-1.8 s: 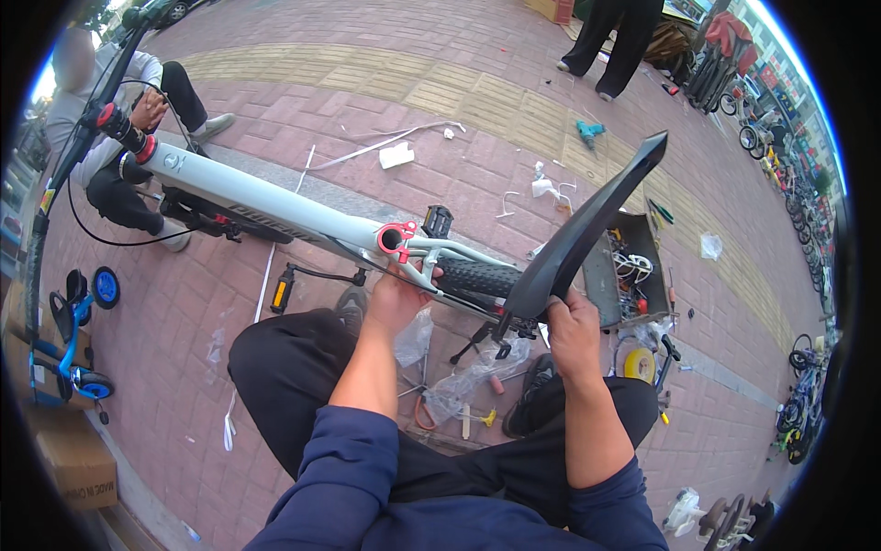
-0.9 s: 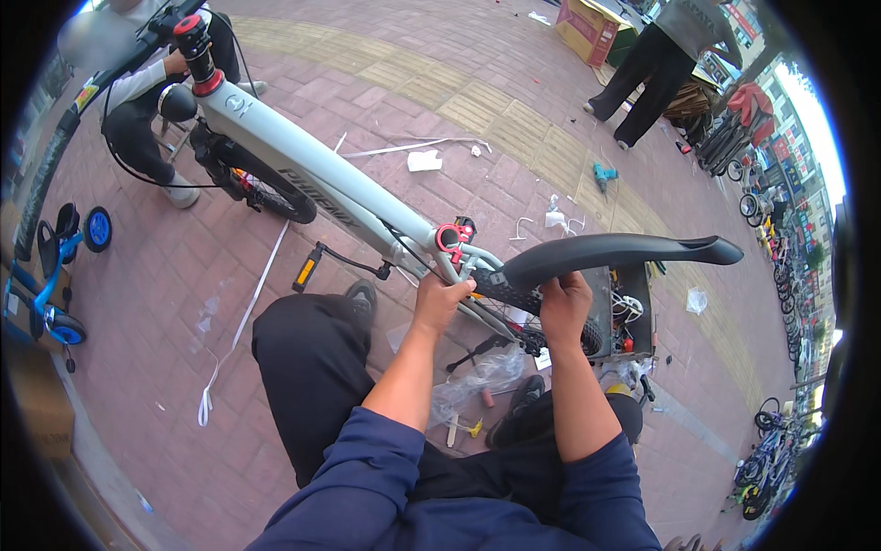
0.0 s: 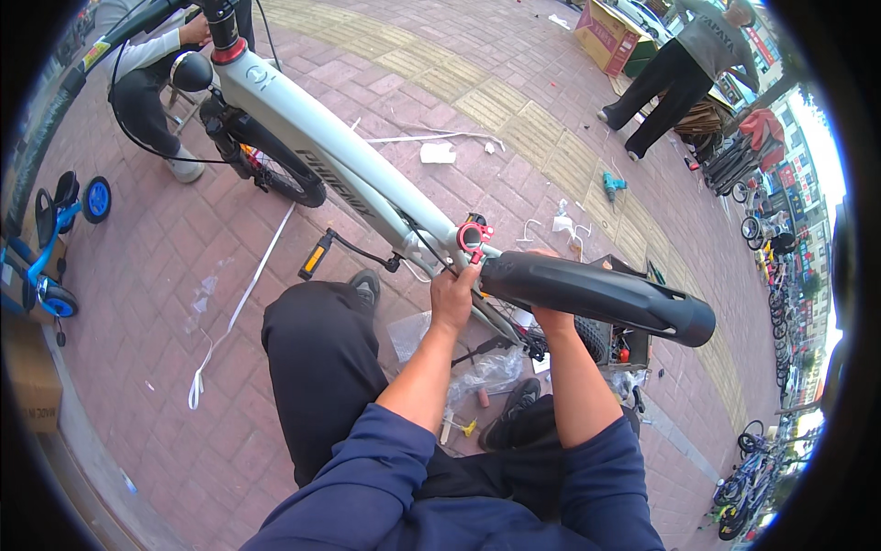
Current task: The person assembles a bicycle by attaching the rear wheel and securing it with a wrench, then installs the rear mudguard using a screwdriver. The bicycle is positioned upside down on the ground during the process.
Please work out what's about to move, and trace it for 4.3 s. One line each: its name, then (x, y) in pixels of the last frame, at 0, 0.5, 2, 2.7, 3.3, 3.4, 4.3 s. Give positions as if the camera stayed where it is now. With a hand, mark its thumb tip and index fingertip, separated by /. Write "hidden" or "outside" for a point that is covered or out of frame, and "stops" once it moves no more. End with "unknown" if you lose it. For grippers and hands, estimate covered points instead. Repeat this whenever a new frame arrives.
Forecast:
black plastic mudguard: (599, 291) (601, 270) (577, 302) (525, 242) (461, 238) (460, 242) (436, 278)
left hand: (475, 265)/(480, 271) (482, 274)/(482, 273) (473, 277)/(475, 271) (464, 265)/(460, 264) (455, 263)/(454, 265) (456, 263)/(455, 264) (444, 259)/(451, 257)
right hand: (558, 266)/(540, 255) (543, 264)/(541, 252) (491, 295)/(495, 274) (482, 335)/(472, 326) (447, 348)/(439, 342) (467, 322)/(461, 319) (463, 273)/(467, 265)

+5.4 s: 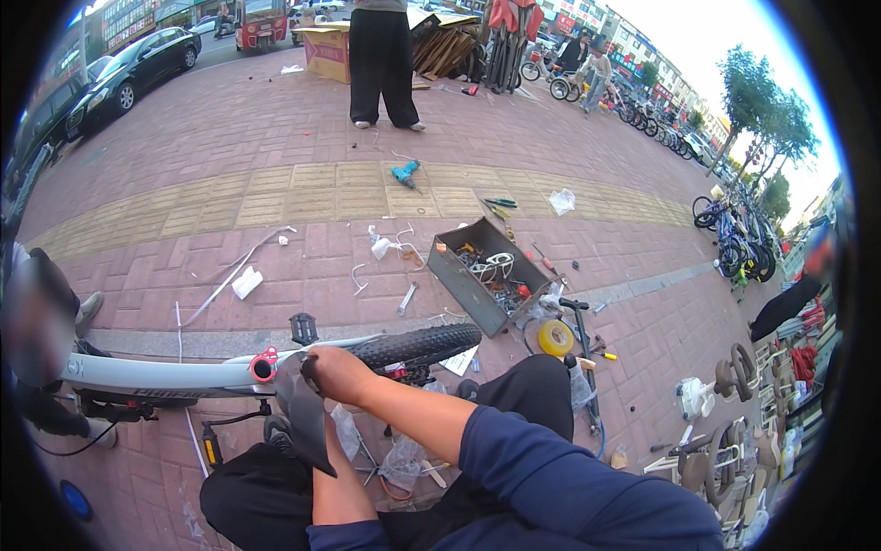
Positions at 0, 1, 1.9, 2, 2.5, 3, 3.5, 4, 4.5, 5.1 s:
black plastic mudguard: (303, 410) (301, 412) (300, 414) (302, 412) (331, 432) (387, 410) (375, 395) (377, 346) (399, 340) (366, 327)
left hand: (294, 371)/(292, 363) (295, 375)/(293, 367) (288, 378)/(294, 365) (293, 376)/(296, 365) (307, 379)/(306, 370) (305, 370)/(303, 366) (307, 369)/(304, 363) stops

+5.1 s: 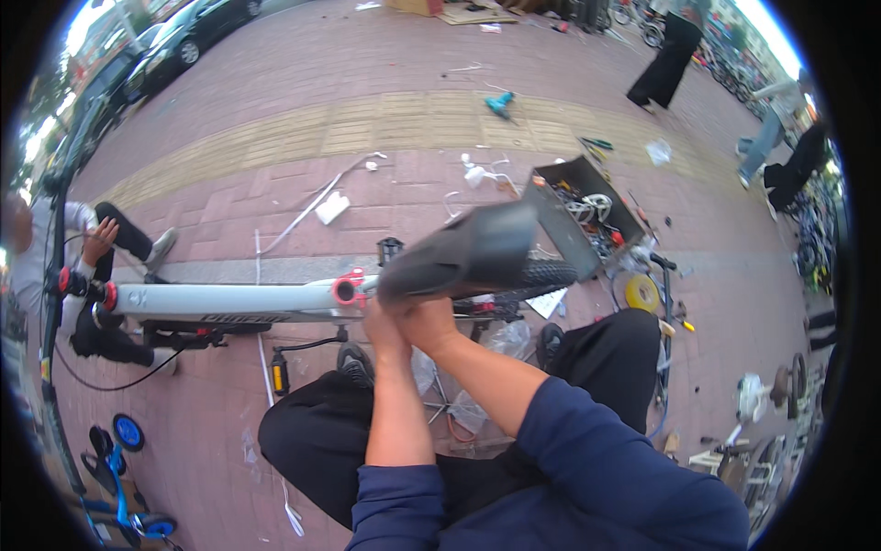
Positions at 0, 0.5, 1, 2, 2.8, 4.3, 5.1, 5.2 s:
black plastic mudguard: (461, 255) (486, 224) (400, 180) (508, 268) (470, 257) (310, 257) (517, 258) (517, 258)
left hand: (384, 288)/(394, 284) (382, 258)/(385, 256) (362, 258)/(366, 259) (371, 285)/(373, 284) (361, 282)/(365, 276) (319, 298)/(327, 290) (432, 337)/(440, 332) (440, 352)/(453, 343)
right hand: (396, 300)/(396, 292) (506, 340)/(514, 338) (522, 387)/(531, 385) (519, 367)/(527, 364) (645, 368)/(643, 374) (547, 426)/(549, 430) (669, 299)/(666, 301) (672, 285)/(669, 288)

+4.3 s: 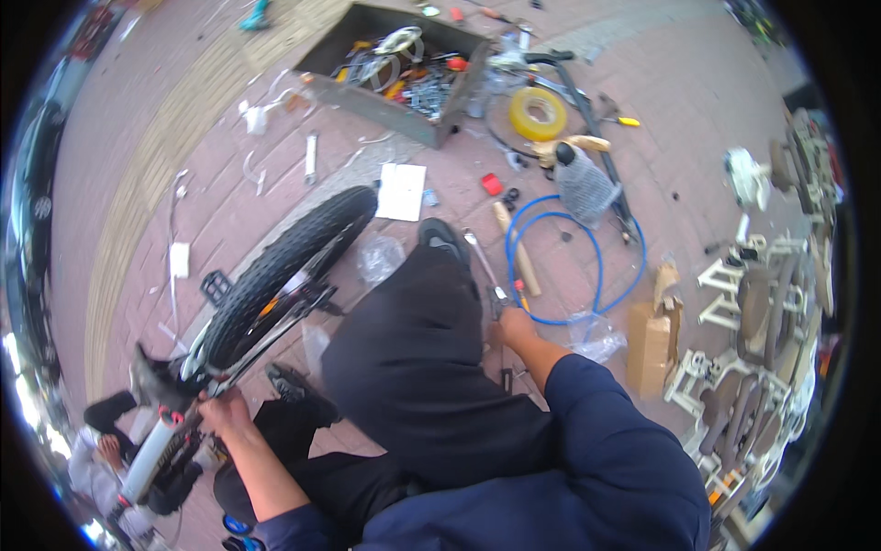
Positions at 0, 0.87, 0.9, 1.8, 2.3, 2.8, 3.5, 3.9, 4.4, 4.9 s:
black plastic mudguard: (160, 380) (225, 310) stops
long clear plastic bag: (380, 259) (380, 259) (380, 259) (354, 332) (346, 341) stops
left hand: (200, 382)/(200, 369) (221, 443)/(234, 418) (226, 462)/(236, 440) (244, 454)/(223, 434) (246, 442)/(227, 420) (223, 410)/(222, 406) (171, 375)/(177, 373) (159, 350)/(166, 357) (148, 346)/(158, 358) (142, 350)/(152, 360)
right hand: (498, 323)/(505, 323) (525, 179)/(530, 174) (503, 167)/(511, 163) (398, 306)/(407, 298) (439, 250)/(450, 236) (516, 181)/(526, 178) (524, 211)/(529, 201) (529, 224)/(533, 220) (539, 349)/(545, 343) (575, 368)/(588, 351)

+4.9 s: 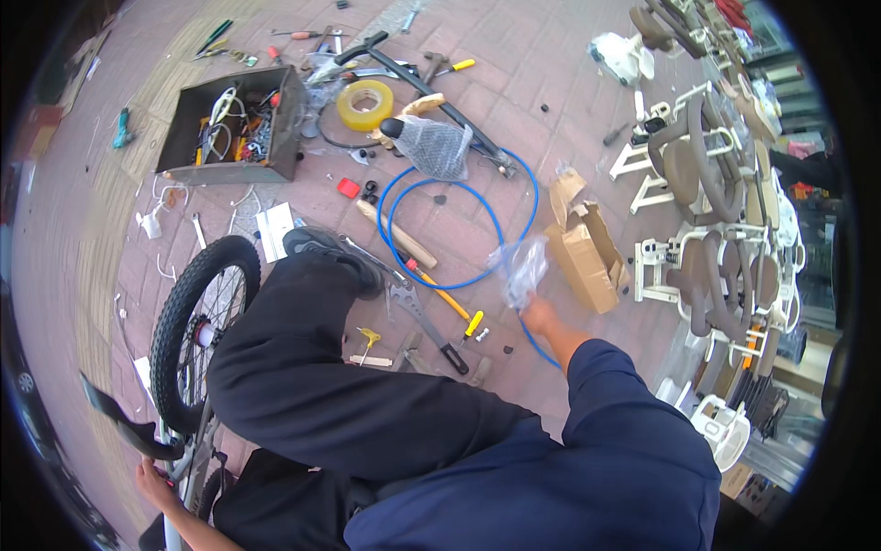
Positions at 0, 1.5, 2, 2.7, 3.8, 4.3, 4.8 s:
yellow-handled hex driver: (474, 324) (301, 425) (278, 426) (253, 328) (248, 322) (244, 328) (241, 336)
small silver wrench: hidden hidden hidden (321, 108) (251, 394) stops
small clear plastic bag: (520, 269) (348, 416) stops
left hand: (143, 457)/(154, 463) (251, 457)/(240, 444) (222, 450)/(217, 445) (222, 409)/(214, 398) (212, 425)/(213, 420) (212, 429)/(208, 425) (203, 426)/(198, 427)
right hand: (522, 312)/(529, 291) (430, 303)/(436, 297) (441, 268)/(448, 261) (309, 137)/(320, 121) (260, 406)/(258, 391) stops

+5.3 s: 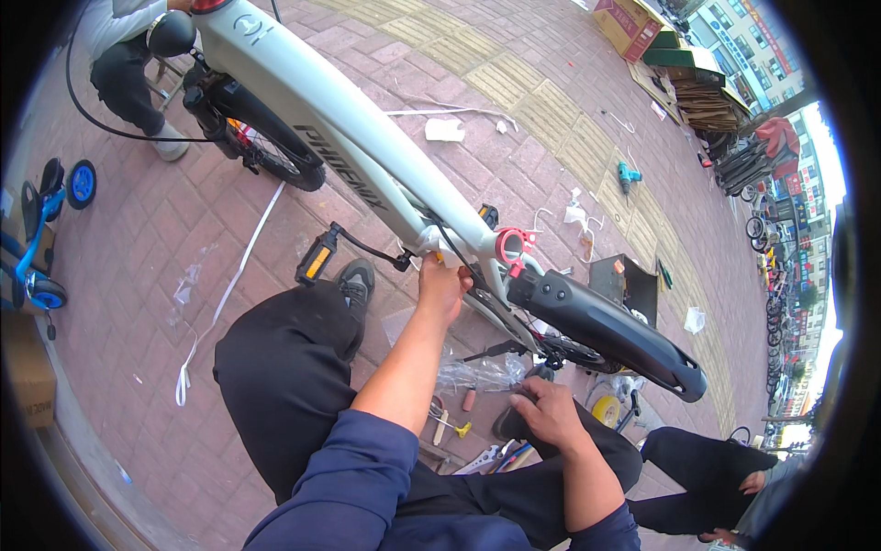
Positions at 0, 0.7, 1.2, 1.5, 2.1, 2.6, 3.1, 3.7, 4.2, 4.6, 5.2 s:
small silver wrench: (526, 391) (533, 332) (513, 300) (512, 320) (506, 313) (506, 311) hidden hidden (503, 294) (520, 279) (517, 276)
left hand: (458, 247)/(454, 240) (479, 244)/(468, 229) (475, 226)/(474, 227) (484, 230)/(481, 230) (460, 243)/(462, 234) (467, 243)/(464, 233) (439, 236)/(441, 228) (484, 266)/(480, 241) (492, 238)/(493, 242) (498, 226)/(497, 231) (501, 226)/(498, 230)
right hand: (514, 399)/(520, 389) (535, 345)/(528, 333) (514, 313)/(512, 298) (515, 310)/(510, 304) (509, 307)/(510, 305) (509, 306)/(510, 303) (496, 300)/(497, 297) (504, 294)/(506, 292) (503, 307)/(494, 288) (523, 290)/(516, 293) (516, 292)/(502, 297)

